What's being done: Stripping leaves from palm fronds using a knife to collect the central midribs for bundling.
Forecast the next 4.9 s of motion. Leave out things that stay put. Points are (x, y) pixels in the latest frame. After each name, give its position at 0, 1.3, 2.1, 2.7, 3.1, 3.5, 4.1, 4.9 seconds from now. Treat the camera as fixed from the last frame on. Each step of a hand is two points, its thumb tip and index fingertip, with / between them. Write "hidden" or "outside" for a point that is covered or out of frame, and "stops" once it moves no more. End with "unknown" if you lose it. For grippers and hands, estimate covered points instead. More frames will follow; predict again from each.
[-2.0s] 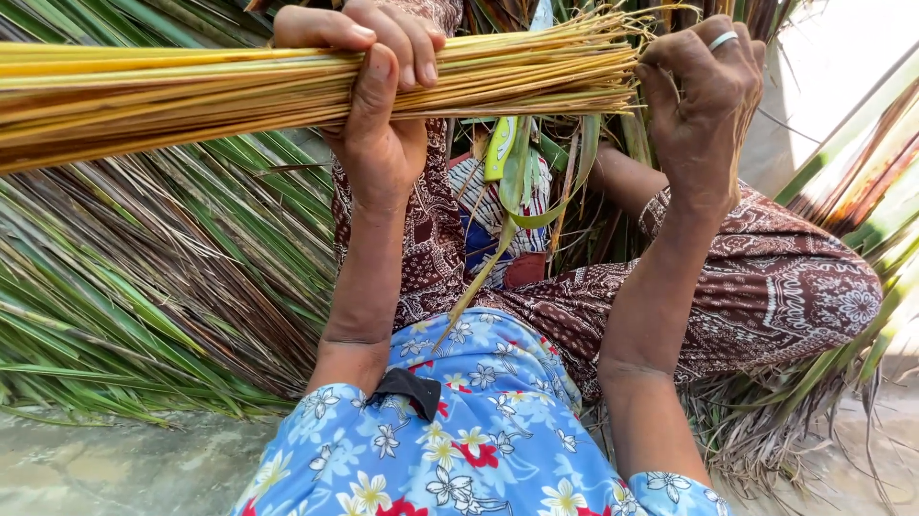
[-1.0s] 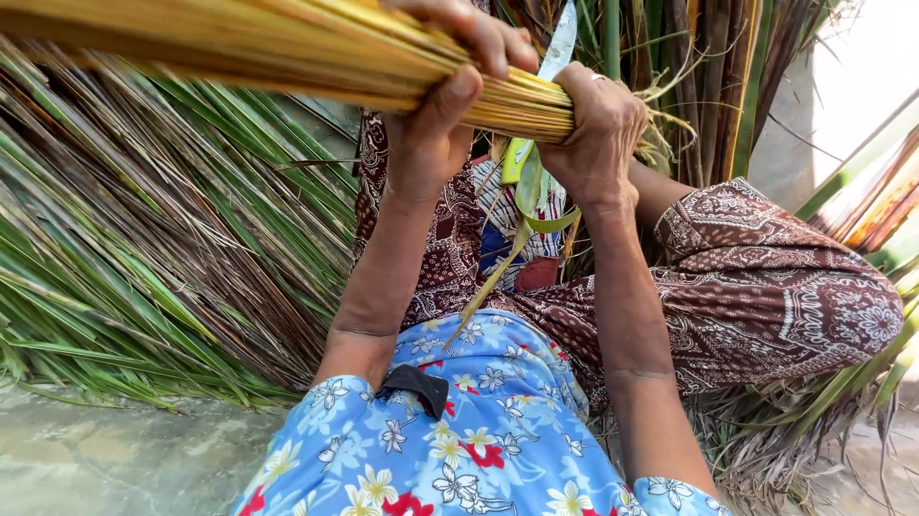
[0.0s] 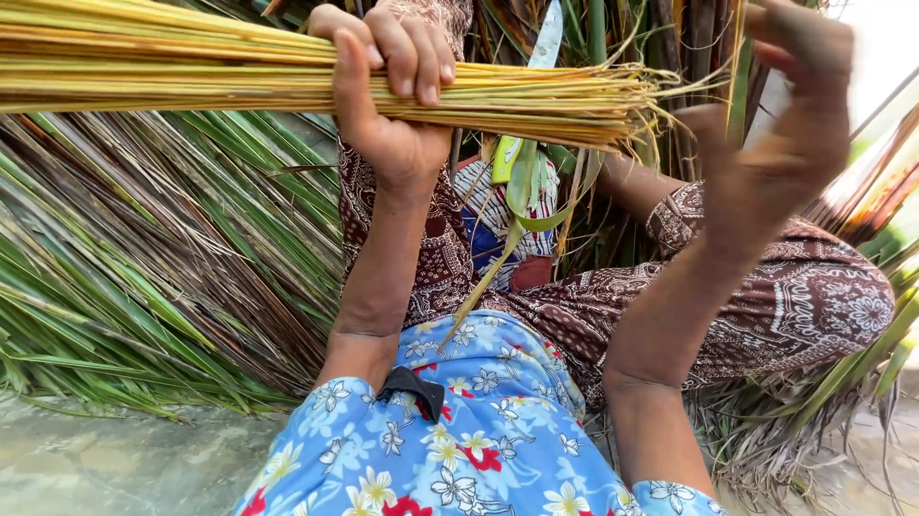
bundle of yellow palm midribs: (294, 75) (258, 68) (262, 85) (263, 94) (272, 91) (273, 94) stops
left hand: (359, 38)/(374, 65) (269, 42)/(327, 49) (326, 51)/(363, 61) (350, 58)/(374, 61) (368, 54)/(386, 61) (375, 60)/(391, 61) (375, 58)/(396, 67) (376, 59)/(399, 65)
right hand: (697, 103)/(766, 19) (546, 141)/(556, 120) (565, 99)/(552, 91) (523, 95)/(531, 87) (536, 96)/(545, 101) (530, 94)/(533, 96) (529, 102)/(532, 103) (506, 100)/(511, 103)

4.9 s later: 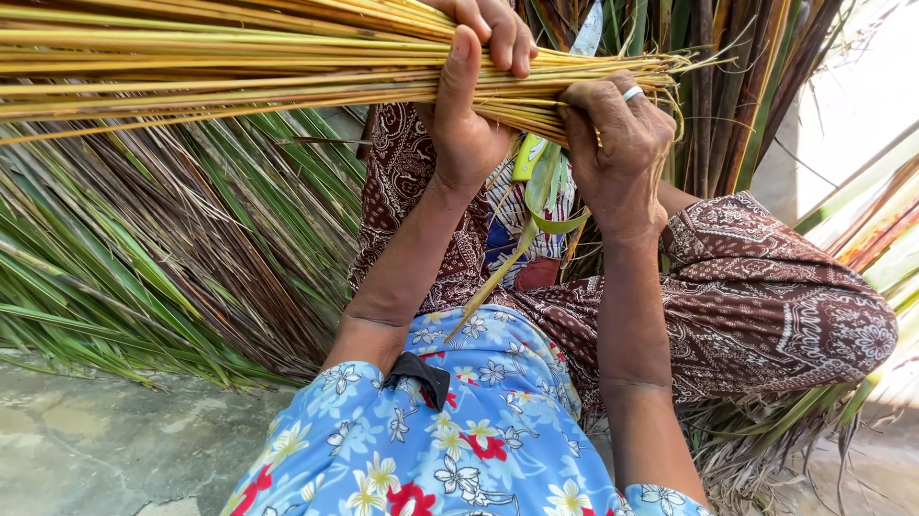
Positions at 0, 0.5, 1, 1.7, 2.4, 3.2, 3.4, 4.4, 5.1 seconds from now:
bundle of yellow palm midribs: (356, 57) (367, 59) (371, 48) (364, 57) (349, 59) (354, 70) (358, 70) (407, 13) (406, 43)
left hand: (469, 32)/(482, 42) (460, 38)/(474, 45) (450, 19)/(452, 34) (433, 46)/(452, 59) (400, 49)/(435, 55) (418, 67)/(442, 63) (417, 68)/(439, 69) (518, 39)/outside (491, 11)/(483, 22)
right hand: (564, 95)/(568, 99) (626, 91)/(630, 97) (694, 110)/(700, 113) (649, 105)/(628, 95) (619, 140)/(624, 135) (682, 124)/(687, 129) (670, 146)/(680, 139) (630, 74)/(635, 94) (871, 140)/outside

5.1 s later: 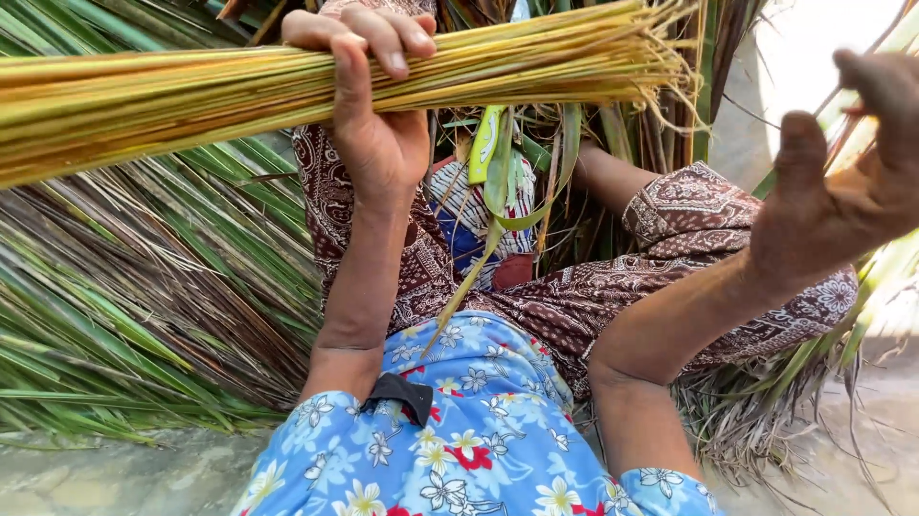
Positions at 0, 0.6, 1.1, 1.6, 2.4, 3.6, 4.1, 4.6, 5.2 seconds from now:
bundle of yellow palm midribs: (280, 89) (269, 77) (258, 74) (260, 72) (263, 78) (272, 79) stops
left hand: (357, 44)/(359, 52) (333, 36)/(331, 37) (324, 33)/(318, 39) (331, 28)/(331, 31) (327, 32)/(327, 35) (348, 39)/(340, 43) (353, 39)/(344, 43) stops
right hand: (772, 104)/(839, 51) (651, 67)/(655, 64) (600, 106)/(637, 99) (611, 88)/(628, 83) (602, 112)/(593, 105) (598, 86)/(602, 77) (632, 84)/(633, 91) (642, 88)/(647, 73) (619, 60)/(616, 46)

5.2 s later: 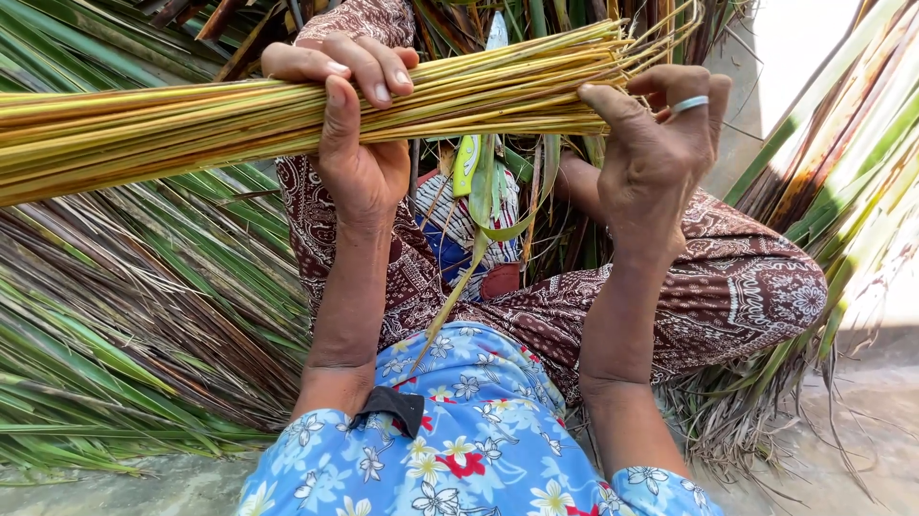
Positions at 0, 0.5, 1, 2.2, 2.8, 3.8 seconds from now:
bundle of yellow palm midribs: (266, 119) (263, 117) (272, 122) (297, 144) (281, 82) (259, 123)
left hand: (346, 80)/(332, 79) (344, 78)/(334, 75) (357, 90)/(342, 83) (405, 122)/(387, 109) (379, 142)/(353, 20) (325, 93)/(342, 114)
right hand: (597, 86)/(593, 73) (588, 108)/(578, 111) (546, 101)/(561, 101) (531, 178)/(620, 36) (502, 106)/(518, 119) (589, 178)/(623, 164)

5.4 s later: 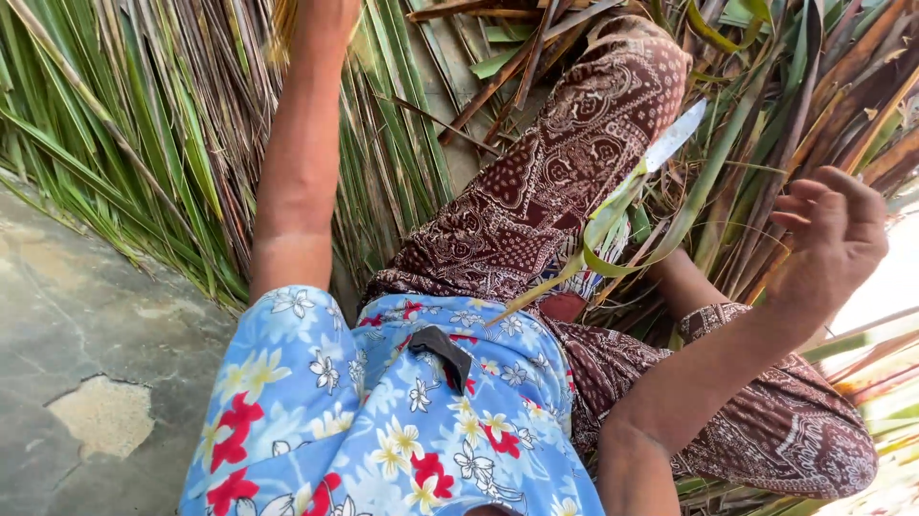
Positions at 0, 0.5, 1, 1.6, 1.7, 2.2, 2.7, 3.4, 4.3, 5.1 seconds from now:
bundle of yellow palm midribs: (287, 22) outside (445, 13) (440, 14) (437, 16) outside stops
knife with lime-green handle: (653, 155) (653, 155) (677, 142) (697, 204) (724, 214) (814, 214) (762, 188) (745, 198) outside outside
long green-brown palm leaflet: hidden hidden hidden hidden hidden hidden (731, 168) (690, 178) (858, 162) (679, 140)
left hand: outside (371, 129)/(375, 123) (401, 177)/(409, 170) (407, 195)/(375, 155) (382, 165)/(364, 163) (396, 169)/(387, 158) (393, 128)/(384, 116) (452, 115)/(445, 83) (748, 246)/(766, 192) unknown
right hand: (826, 192)/(823, 179) (695, 192)/(692, 178) (614, 181)/(665, 153) (677, 251)/(700, 244) (701, 252)/(722, 256) (765, 230)/(780, 225) (728, 217)/(735, 207) (714, 209)/(727, 212) (836, 173)/(872, 179) outside

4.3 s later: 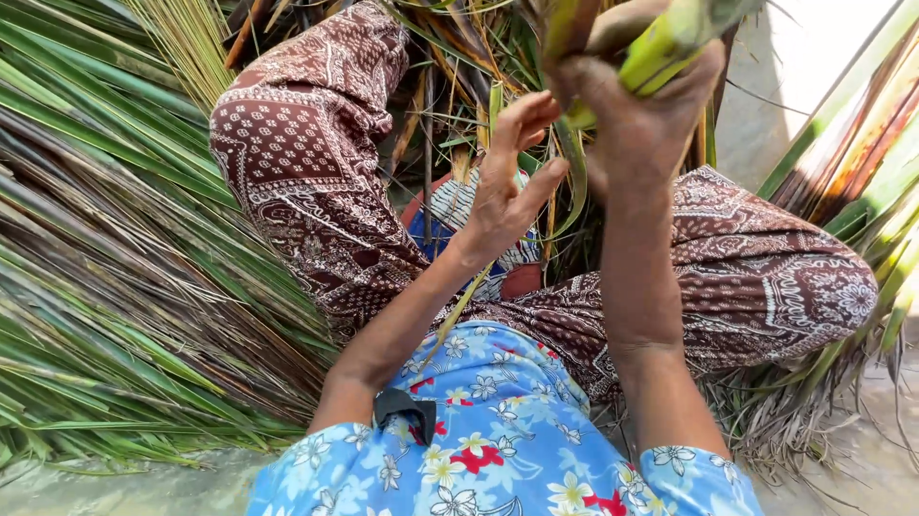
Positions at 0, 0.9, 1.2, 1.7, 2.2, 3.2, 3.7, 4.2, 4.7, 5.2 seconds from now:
knife with lime-green handle: (696, 22) (872, 114) (716, 57) (576, 160) (553, 164) (528, 74) (628, 77) (668, 90) (634, 66) (630, 128)
long green-brown palm leaflet: (572, 29) (423, 118) (384, 142) (421, 112) (429, 108) (418, 187) (329, 113) (497, 92) (534, 133) (450, 95)
right hand: (567, 49)/(592, 37) (912, 78)/(891, 80) (707, 22)/outside (557, 179)/(559, 117) (539, 180)/(531, 120) (528, 114)/(541, 97) (634, 70)/(610, 72) (687, 86)/(648, 50) (589, 59)/(620, 47) (602, 143)/(613, 99)

